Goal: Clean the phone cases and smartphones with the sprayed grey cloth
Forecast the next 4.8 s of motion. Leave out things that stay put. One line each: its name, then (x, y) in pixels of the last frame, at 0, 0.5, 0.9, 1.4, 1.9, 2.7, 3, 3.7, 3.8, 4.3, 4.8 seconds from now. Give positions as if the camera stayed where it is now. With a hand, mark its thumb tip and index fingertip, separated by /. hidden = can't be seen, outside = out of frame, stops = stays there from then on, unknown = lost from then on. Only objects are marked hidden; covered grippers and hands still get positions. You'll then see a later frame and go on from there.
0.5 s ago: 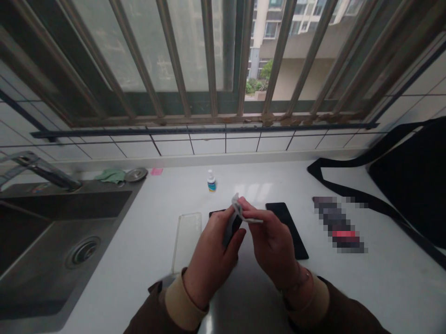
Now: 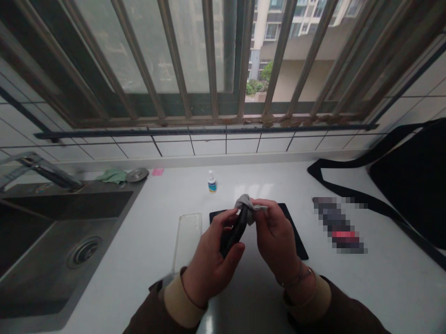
black phone case: (235, 232) (206, 222) (230, 229) (254, 231) (253, 231) (250, 222) stops
grey cloth: (246, 206) (227, 263) (235, 235) (253, 226) (260, 213) (279, 208) (281, 202) (243, 209) (234, 218) (230, 224) (232, 216)
large black smartphone: (292, 231) (292, 231) (292, 231) (292, 231) (292, 231) (296, 235) (295, 229) (256, 244) (248, 243) (238, 240) (241, 250)
left hand: (242, 244)/(237, 212) (198, 205)/(207, 202) (226, 217)/(220, 202) (256, 264)/(253, 236) (253, 265)/(251, 241) (289, 262)/(286, 239) (284, 247)/(269, 214) (232, 216)/(254, 219) (227, 215)/(243, 212) (224, 215)/(241, 214) (226, 215)/(245, 219)
right hand: (255, 210)/(249, 204) (232, 249)/(223, 250) (239, 218)/(232, 219) (258, 212)/(257, 220) (266, 208)/(264, 213) (282, 202)/(281, 205) (280, 195)/(279, 201) (256, 216)/(244, 211) (244, 231)/(232, 228) (239, 238)/(224, 229) (239, 238)/(223, 232)

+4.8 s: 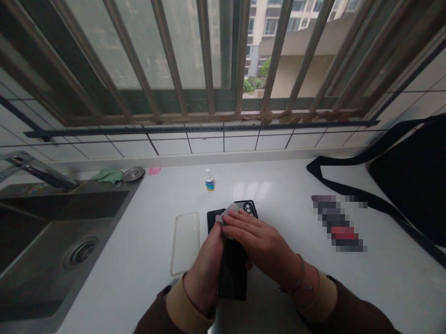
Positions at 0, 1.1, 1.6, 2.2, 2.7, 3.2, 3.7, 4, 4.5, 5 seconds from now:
grey cloth: (229, 215) (241, 206) (227, 224) (230, 220) (233, 231) (237, 229) (235, 242) (238, 238) (250, 231) (270, 199)
large black smartphone: (233, 255) (239, 254) (209, 230) (213, 226) (204, 234) (242, 242) (238, 250) (276, 265) (259, 226) (257, 237)
left hand: (223, 215)/(243, 219) (233, 218)/(237, 219) (193, 210)/(215, 205) (190, 209)/(205, 200) (200, 222)/(192, 209) (229, 227)/(213, 217) (250, 259)/(207, 218) (251, 244)/(242, 244) (231, 225)/(233, 225) (240, 224)/(238, 219)
right hand: (236, 239)/(220, 232) (247, 212)/(239, 204) (233, 233)/(223, 225) (235, 229)/(227, 218) (231, 225)/(223, 225) (232, 227)/(224, 229) (229, 234)/(227, 242) (235, 228)/(231, 235) (244, 218)/(240, 222) (278, 192)/(270, 195)

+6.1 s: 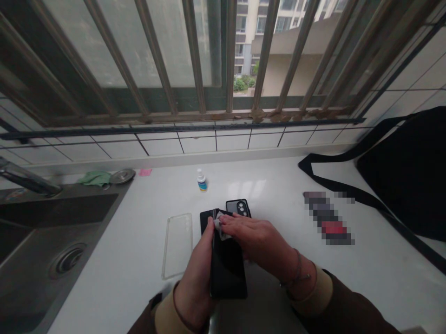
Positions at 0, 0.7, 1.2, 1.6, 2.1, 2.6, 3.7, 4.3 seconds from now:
grey cloth: (222, 225) (222, 219) (229, 213) (227, 219) (229, 212) (228, 231) (215, 266) (237, 188)
large black smartphone: (227, 255) (227, 251) (222, 246) (231, 273) (217, 242) (193, 226) (173, 231) (218, 240)
left hand: (216, 217)/(232, 213) (214, 216)/(230, 215) (208, 214)/(225, 211) (233, 225)/(248, 236) (204, 216)/(220, 214) (161, 217)/(195, 202) (131, 254)/(183, 213) (201, 213)/(228, 217)
right hand: (232, 236)/(216, 232) (235, 230)/(220, 225) (240, 224)/(224, 218) (237, 222)/(225, 219) (233, 221)/(224, 215) (225, 226)/(220, 231) (215, 257)/(215, 263) (235, 182)/(239, 191)

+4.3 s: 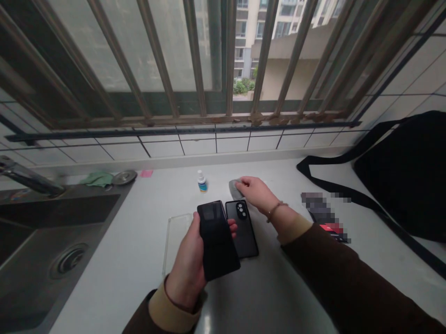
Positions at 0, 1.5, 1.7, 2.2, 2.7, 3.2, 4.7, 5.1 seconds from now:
black phone case: (242, 229) (242, 229) (242, 229) (234, 234) (230, 249) (218, 249) (218, 246) (218, 244)
grey cloth: (236, 189) (225, 191) stops
large black smartphone: (218, 239) (240, 229) (239, 229) (236, 229) (235, 241) (221, 244) stops
left hand: (201, 213)/(227, 217) (221, 217)/(227, 228) (221, 217)/(226, 229) (223, 219)/(228, 226) (208, 210)/(226, 204) (205, 213)/(225, 210) (201, 213)/(234, 221) (197, 212)/(231, 219)
right hand: (234, 184)/(238, 192) (230, 210)/(241, 205) (228, 209)/(238, 205) (230, 213)/(238, 208) (215, 216)/(228, 212) (204, 228)/(218, 215) (239, 276)/(229, 307) (243, 267)/(239, 316)

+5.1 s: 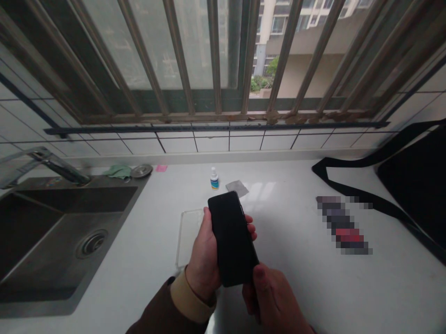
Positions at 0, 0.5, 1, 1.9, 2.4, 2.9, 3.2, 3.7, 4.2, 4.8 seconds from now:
black phone case: (233, 239) (234, 242) (230, 246) (245, 246) (267, 236) (265, 234) (267, 249) stops
large black smartphone: (233, 238) (234, 241) (229, 246) (245, 245) (268, 236) (265, 234) (267, 249) stops
small black smartphone: (227, 231) (227, 231) (227, 231) (227, 231) (227, 231) (226, 229) (227, 229) (227, 226) (239, 223) (243, 221)
clear phone case: (190, 237) (190, 237) (190, 237) (190, 237) (190, 237) (190, 237) (190, 237) (190, 237) (190, 237) (207, 235)
left hand: (210, 207)/(244, 216) (208, 209)/(246, 215) (216, 209)/(257, 228) (231, 212)/(243, 226) (239, 229)/(225, 211) (231, 230)/(215, 206) (232, 229)/(216, 206) (234, 224)/(215, 205) (227, 219)/(219, 202) (193, 219)/(194, 212)
right hand: (256, 265)/(250, 312) (226, 290)/(231, 301) (274, 244)/(249, 267) (247, 202)/(252, 224) (258, 197)/(259, 215) (261, 201)/(264, 206) (261, 203)/(265, 205) (238, 217)/(237, 228) (244, 208)/(242, 215) (248, 204)/(247, 209)

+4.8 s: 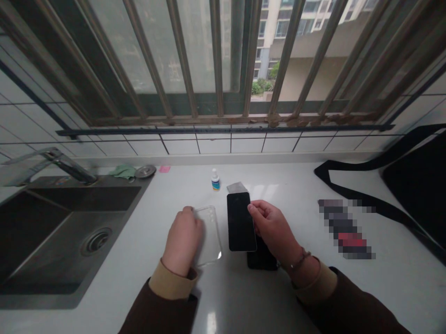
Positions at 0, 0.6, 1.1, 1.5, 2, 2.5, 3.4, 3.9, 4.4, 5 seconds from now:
black phone case: (262, 252) (262, 252) (262, 252) (262, 252) (262, 252) (262, 252) (262, 252) (262, 252) (262, 252) (256, 237)
large black smartphone: (262, 252) (262, 252) (262, 252) (262, 252) (262, 252) (262, 252) (262, 252) (262, 252) (262, 252) (256, 237)
small black smartphone: (241, 222) (236, 223) (237, 228) (237, 230) (232, 237) (240, 245) (221, 209) (222, 205) (205, 218) (209, 233)
clear phone case: (206, 236) (234, 238) (236, 232) (237, 233) (232, 239) (240, 247) (221, 210) (222, 207) (205, 219) (210, 234)
left hand: (193, 219)/(195, 213) (227, 212)/(230, 211) (226, 209)/(231, 213) (223, 207)/(229, 212) (221, 206)/(227, 216) (229, 212)/(232, 225) (198, 199)/(203, 207) (205, 199)/(208, 202) (217, 210)/(198, 198) (218, 224)/(200, 214)
right hand: (247, 205)/(246, 210) (244, 210)/(241, 210) (243, 212)/(244, 213) (240, 211)/(240, 221) (237, 217)/(242, 231) (244, 210)/(246, 227) (236, 217)/(235, 222) (230, 228)/(232, 220) (236, 226)/(238, 217) (245, 224)/(249, 215)

